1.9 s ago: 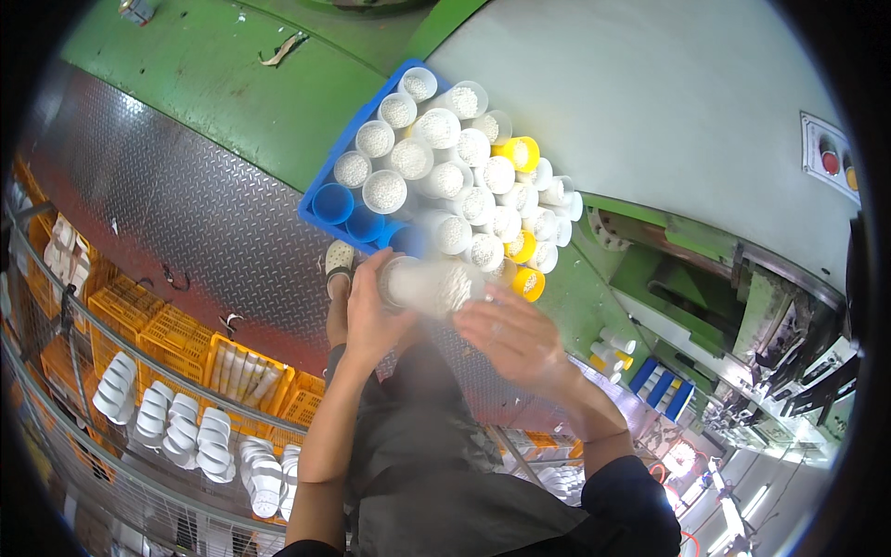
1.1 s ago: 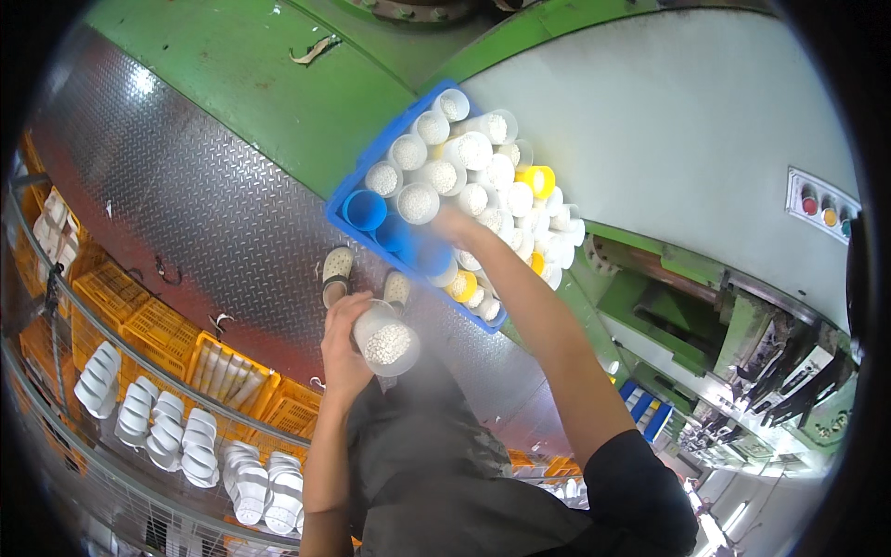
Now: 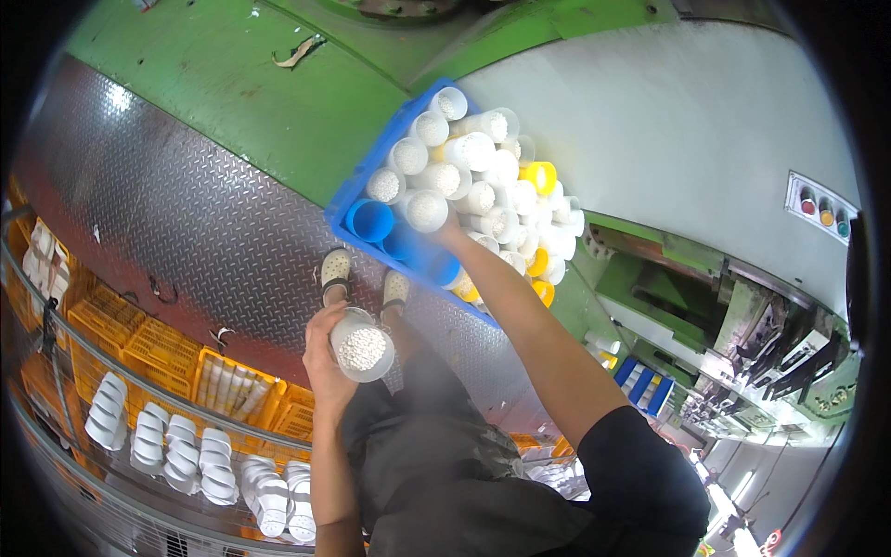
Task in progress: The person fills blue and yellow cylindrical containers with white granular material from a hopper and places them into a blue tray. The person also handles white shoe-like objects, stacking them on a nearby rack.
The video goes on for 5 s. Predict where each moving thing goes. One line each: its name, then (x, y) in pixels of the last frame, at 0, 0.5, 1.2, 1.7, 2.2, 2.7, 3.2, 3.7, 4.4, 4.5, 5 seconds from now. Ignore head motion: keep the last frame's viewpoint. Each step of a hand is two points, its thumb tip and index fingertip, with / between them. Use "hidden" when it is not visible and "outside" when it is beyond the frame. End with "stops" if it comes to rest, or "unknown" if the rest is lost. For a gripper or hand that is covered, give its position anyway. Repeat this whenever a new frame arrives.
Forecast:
stacked translucent cups of white granules: (361, 345) (362, 346) (358, 343) (380, 337) (388, 342) (399, 350) (394, 345) (358, 360) (352, 352) (373, 345) (445, 273)
left hand: (369, 340)/(344, 313) (371, 340)/(349, 312) (368, 336)/(344, 308) (400, 331)/(376, 301) (411, 342)/(389, 308) (423, 349)/(398, 319) (410, 337)/(382, 313) (366, 347)/(337, 329) (388, 336)/(338, 310) (411, 328)/(366, 295) (478, 270)/(452, 235)
right hand: (410, 215)/(414, 198) (411, 220)/(408, 205) (424, 206)/(422, 195) (468, 235)/(465, 228) (542, 304)/(541, 299) (534, 296)/(532, 293) (564, 272)/(565, 263) (379, 173)/(378, 176) (480, 212)/(481, 199) (550, 246)/(551, 237) (535, 294)/(534, 293)

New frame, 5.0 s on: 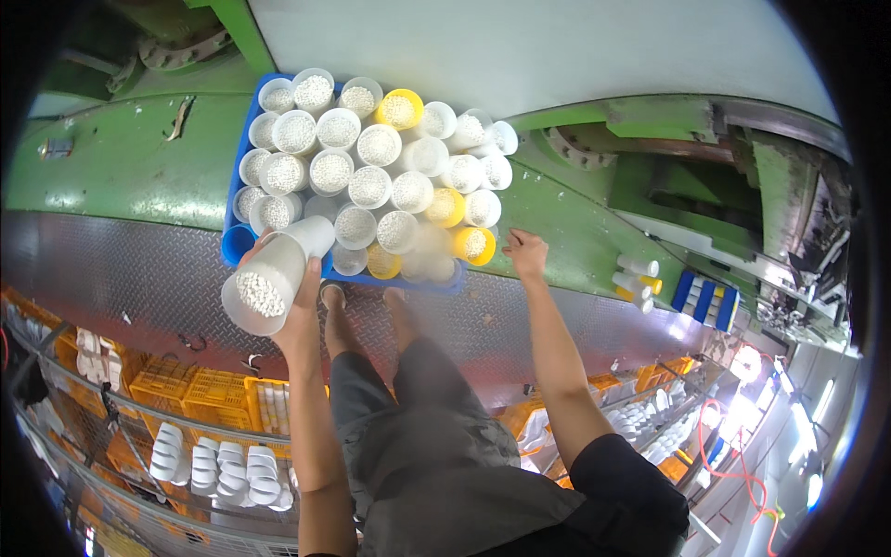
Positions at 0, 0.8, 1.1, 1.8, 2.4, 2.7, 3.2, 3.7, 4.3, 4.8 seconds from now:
stacked translucent cups of white granules: (270, 280) (328, 240) (336, 219) (353, 192) (334, 170) hidden hidden hidden hidden hidden
white shoe sole: hidden hidden hidden (420, 493) (420, 493) (420, 493) (420, 493) (412, 493) (422, 508) (418, 522)
left hand: (315, 259)/(266, 239) (335, 236)/(304, 214) (341, 223)/(306, 208) (366, 209)/(334, 193) (339, 196)/(319, 189) (362, 390)/(357, 386) (425, 463)/(437, 465) (428, 460)/(431, 461) (425, 479)/(431, 478) (444, 473)/(437, 480)
right hand: (508, 238)/(509, 236) (351, 256)/(336, 204) (342, 245)/(335, 194) (354, 213)/(350, 163) (351, 180)/(334, 134) (335, 200)/(309, 160) (439, 381)/(414, 381) (470, 395)/(451, 393) (483, 396)/(468, 391) (455, 461)/(441, 460)

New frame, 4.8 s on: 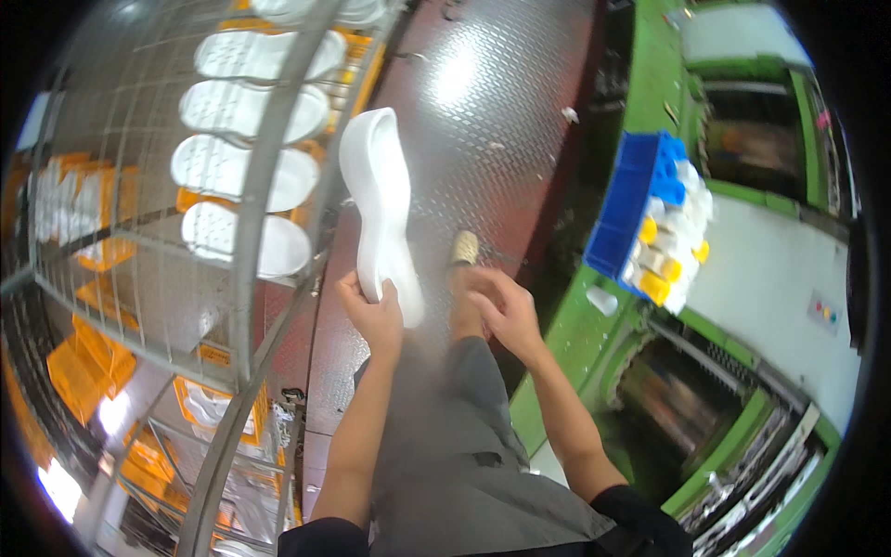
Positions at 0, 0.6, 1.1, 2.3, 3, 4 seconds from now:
white shoe sole: (381, 216) (555, 235) (519, 227) (489, 268) (543, 325) (724, 453)
stack of white shoe soles: (245, 240) (245, 240) (245, 240) (244, 255) (395, 317) (706, 391)
left hand: (387, 281)/(360, 270) (485, 344)/(451, 286) (454, 326)/(423, 280) (269, 272)/(277, 263) (400, 378)/(374, 360) (554, 452)/(502, 393)
right hand: (475, 295)/(475, 273) (506, 269)/(500, 256) (485, 259)/(478, 249) (518, 317)/(522, 307) (510, 375)/(497, 348) (638, 411)/(648, 362)

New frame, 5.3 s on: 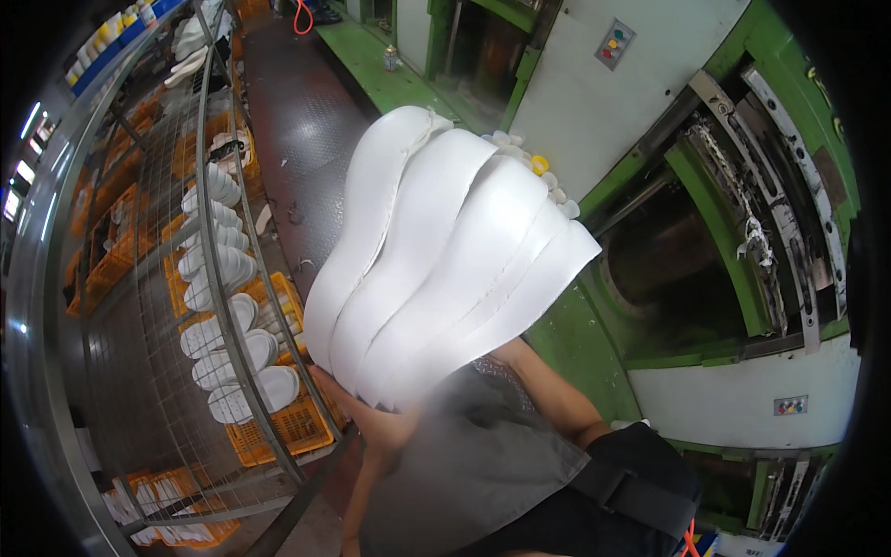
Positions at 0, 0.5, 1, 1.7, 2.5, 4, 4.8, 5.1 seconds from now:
white shoe sole: (494, 306) (506, 307) (493, 319) (494, 325) (361, 337) (303, 430) (300, 423) (294, 418)
stack of white shoe soles: (397, 251) (411, 254) (407, 272) (408, 272) (363, 349) (305, 421) (299, 417) (297, 411)
left hand: (416, 385)/(311, 367) (416, 375)/(321, 357) (415, 387)/(320, 366) (420, 379)/(324, 363) (403, 385)/(397, 382) (345, 440)/(349, 436) (345, 444)/(354, 431) (347, 427)/(342, 436)
right hand: (454, 316)/(452, 297) (463, 319)/(457, 305) (460, 331)/(452, 318) (468, 320)/(464, 304) (410, 334)/(396, 318) (480, 385)/(482, 382) (290, 405)/(298, 395) (296, 385)/(300, 381)

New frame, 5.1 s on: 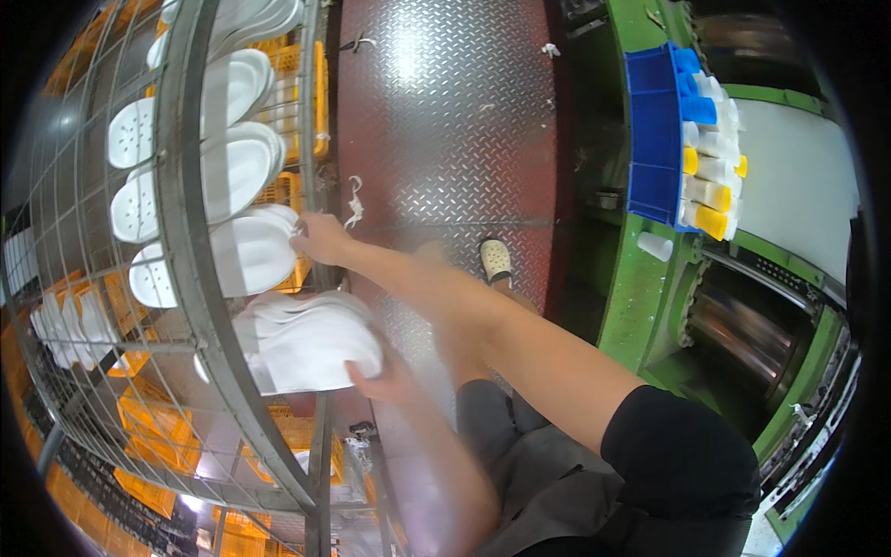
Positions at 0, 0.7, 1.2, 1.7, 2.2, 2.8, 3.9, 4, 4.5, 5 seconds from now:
white shoe sole: (297, 361) (225, 345) stops
stack of white shoe soles: (295, 323) (251, 322) (240, 320) stops
small white plastic cup: (654, 246) (654, 246) (646, 257) (659, 290) (679, 240) (721, 159) (718, 138) (717, 139) (710, 156) (706, 183)
left hand: (368, 351)/(345, 347) (272, 330)/(277, 328) (547, 287)/(531, 253) (643, 300)/(657, 271) (675, 250)/(691, 224) (706, 161)/(723, 147) (699, 153)/(706, 116) (697, 155)/(706, 121) (694, 177)/(696, 139) (689, 204)/(694, 165)
right hand: (293, 240)/(300, 229) (623, 278)/(628, 273) (632, 259)/(630, 257) (644, 296)/(637, 284) (653, 271)/(641, 257) (709, 196)/(699, 172) (712, 138)/(702, 127) (706, 141)/(695, 127) (717, 142)/(705, 137) (733, 179)/(724, 172)

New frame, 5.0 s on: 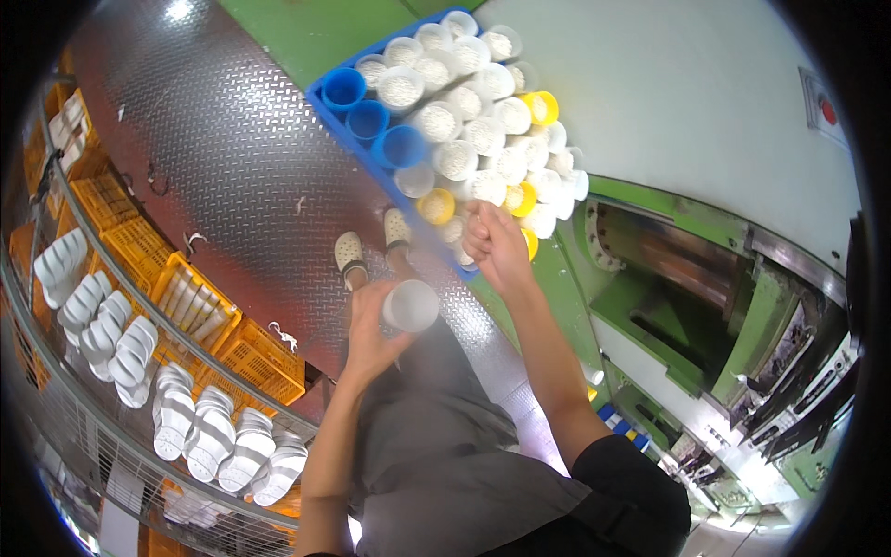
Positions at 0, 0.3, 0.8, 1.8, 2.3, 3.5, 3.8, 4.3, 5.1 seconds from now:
small white plastic cup: (411, 306) (475, 319) (506, 282) (495, 285) (497, 293) (516, 268) hidden hidden hidden
yellow cup of white granules: (529, 244) (529, 244) (529, 244) (529, 244) (529, 244) (510, 293) (511, 284) (511, 275) (517, 257)
left hand: (413, 327)/(396, 283) (466, 331)/(470, 298) (494, 285)/(500, 263) (473, 290)/(471, 267) (478, 309)/(481, 281) (481, 312)/(478, 323) (483, 302)/(480, 312) (484, 294)/(481, 304) (492, 274)/(487, 283)
right hand: (489, 209)/(469, 212) (556, 251)/(541, 254) (553, 252)/(531, 251) (554, 278)/(542, 279) (505, 301)/(502, 304) (533, 252)/(516, 242) (532, 246)/(517, 234) (530, 244)/(519, 230) (542, 246)/(528, 236)

